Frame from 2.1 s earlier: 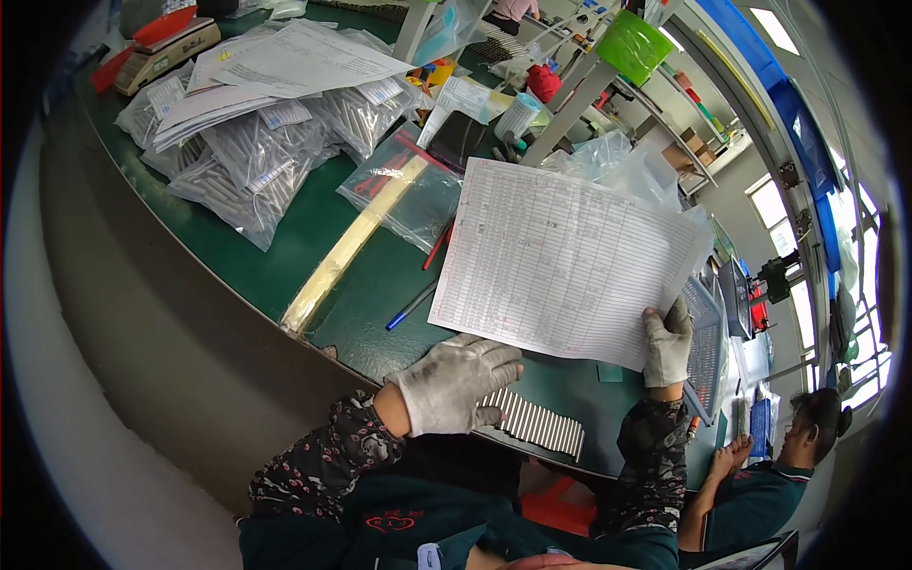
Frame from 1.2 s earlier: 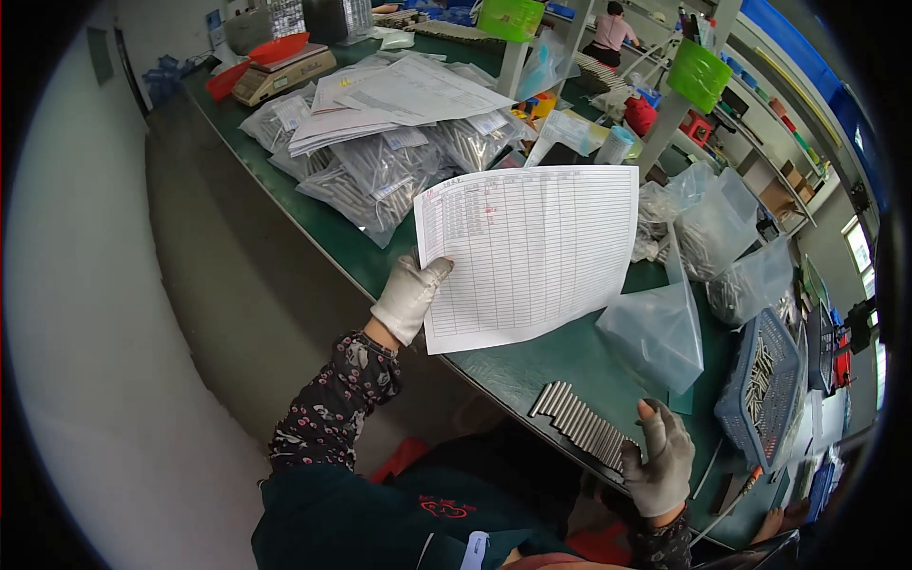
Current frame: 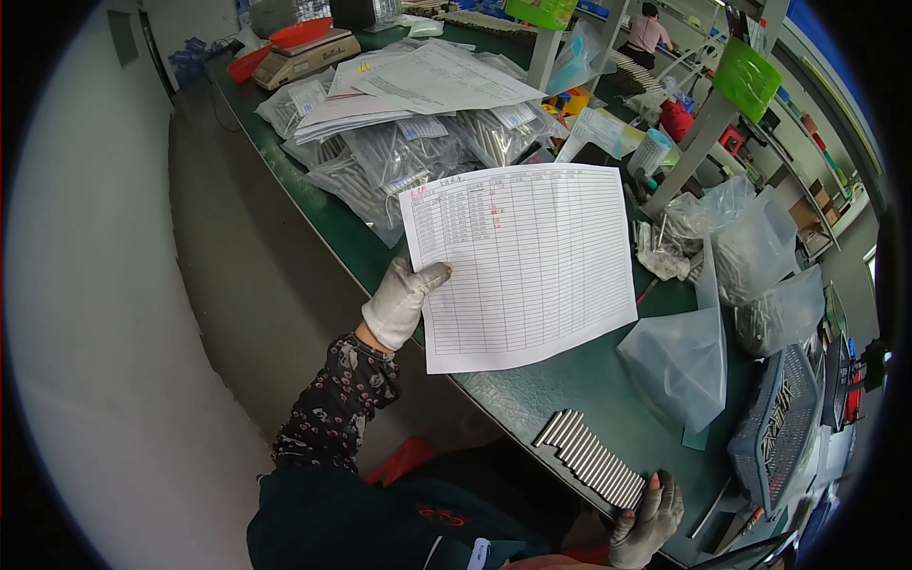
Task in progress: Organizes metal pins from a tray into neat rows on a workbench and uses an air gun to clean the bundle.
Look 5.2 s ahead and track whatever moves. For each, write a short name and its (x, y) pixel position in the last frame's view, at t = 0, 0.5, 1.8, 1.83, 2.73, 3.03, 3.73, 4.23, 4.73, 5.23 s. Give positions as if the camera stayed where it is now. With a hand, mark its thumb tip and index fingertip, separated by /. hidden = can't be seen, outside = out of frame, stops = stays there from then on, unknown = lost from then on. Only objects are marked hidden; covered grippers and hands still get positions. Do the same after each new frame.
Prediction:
printed paper form: (520, 265) (521, 266) (525, 267) (524, 267) (524, 271) (528, 271) (551, 290) stops
left hand: (447, 271)/(455, 255) (447, 271)/(454, 257) (448, 266)/(457, 257) (448, 266)/(457, 257) (446, 267)/(453, 255) (447, 269)/(455, 253) (436, 217)/(415, 161) (553, 473)/(614, 428) (534, 456)/(598, 426) (543, 463)/(604, 431)
right hand: (631, 506)/(656, 473) (631, 506)/(657, 473) (631, 506)/(656, 474) (631, 506)/(655, 474) (629, 505)/(654, 475) (624, 507)/(655, 478) (625, 500)/(652, 474) (631, 522)/(671, 494) (618, 514)/(649, 487) (584, 514)/(628, 460)

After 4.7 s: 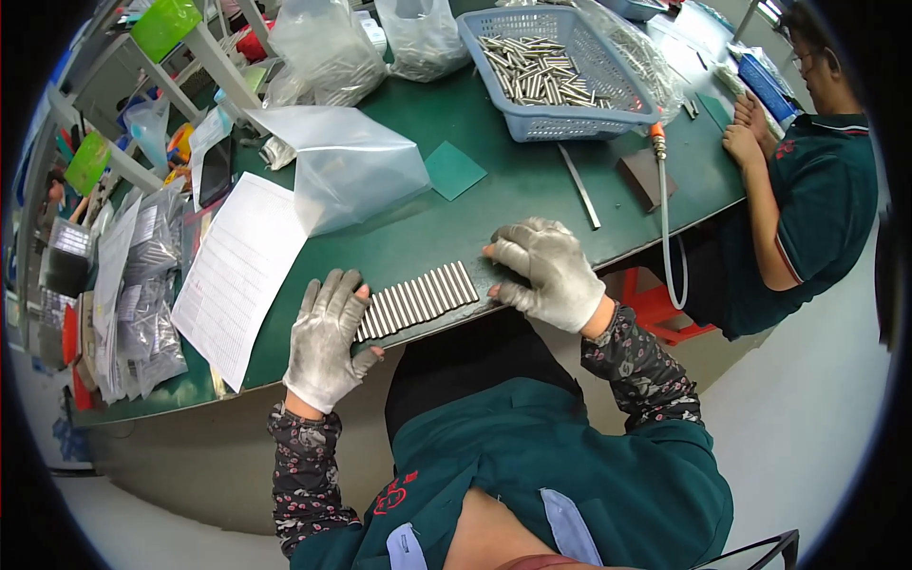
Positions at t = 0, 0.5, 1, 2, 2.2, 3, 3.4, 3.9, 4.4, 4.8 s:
bunch of metal pins: (410, 302) (413, 296) (422, 292) (433, 288) (428, 291) (423, 293) (416, 300) (427, 295) (436, 313) (442, 338)
left hand: (383, 347)/(371, 281) (398, 342)/(389, 274) (415, 335)/(389, 256) (405, 349)/(366, 268) (365, 340)/(326, 276) (373, 346)/(332, 285) (378, 353)/(362, 311) (433, 324)/(416, 284) (406, 345)/(468, 321) (406, 318)/(465, 299)
right hand: (490, 303)/(493, 252) (458, 340)/(437, 263) (478, 331)/(457, 254) (505, 317)/(488, 248) (503, 310)/(489, 233) (481, 275)/(471, 213) (440, 285)/(436, 238) (419, 302)/(408, 263) (432, 330)/(423, 307) (436, 350)/(420, 322)

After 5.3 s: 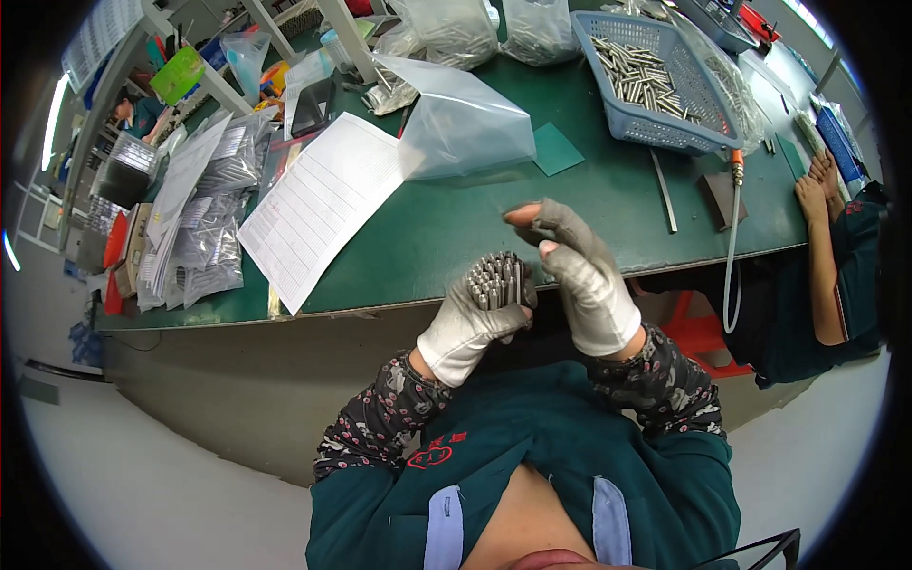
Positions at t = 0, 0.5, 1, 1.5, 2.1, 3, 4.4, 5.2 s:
bunch of metal pins: (497, 281) (479, 240) (479, 238) (470, 241) (468, 242) (489, 240) (491, 247) (491, 251)
orange air gun: (735, 148) (735, 148) (735, 148) (735, 148) (726, 137) (651, 334) (665, 277) (588, 149)
left hand: (531, 315)/(523, 278) (509, 260)/(498, 214) (508, 260)/(500, 214) (491, 265)/(480, 219) (486, 266)/(478, 220) (503, 265)/(496, 219) (505, 269)/(504, 226) (504, 271)/(504, 229)
right hand: (534, 253)/(509, 218) (492, 261)/(488, 210) (489, 254)/(488, 210) (667, 177)/(667, 152) (720, 162)/(726, 166) (655, 376)/(613, 324) (641, 298)/(643, 278) (599, 170)/(621, 150)

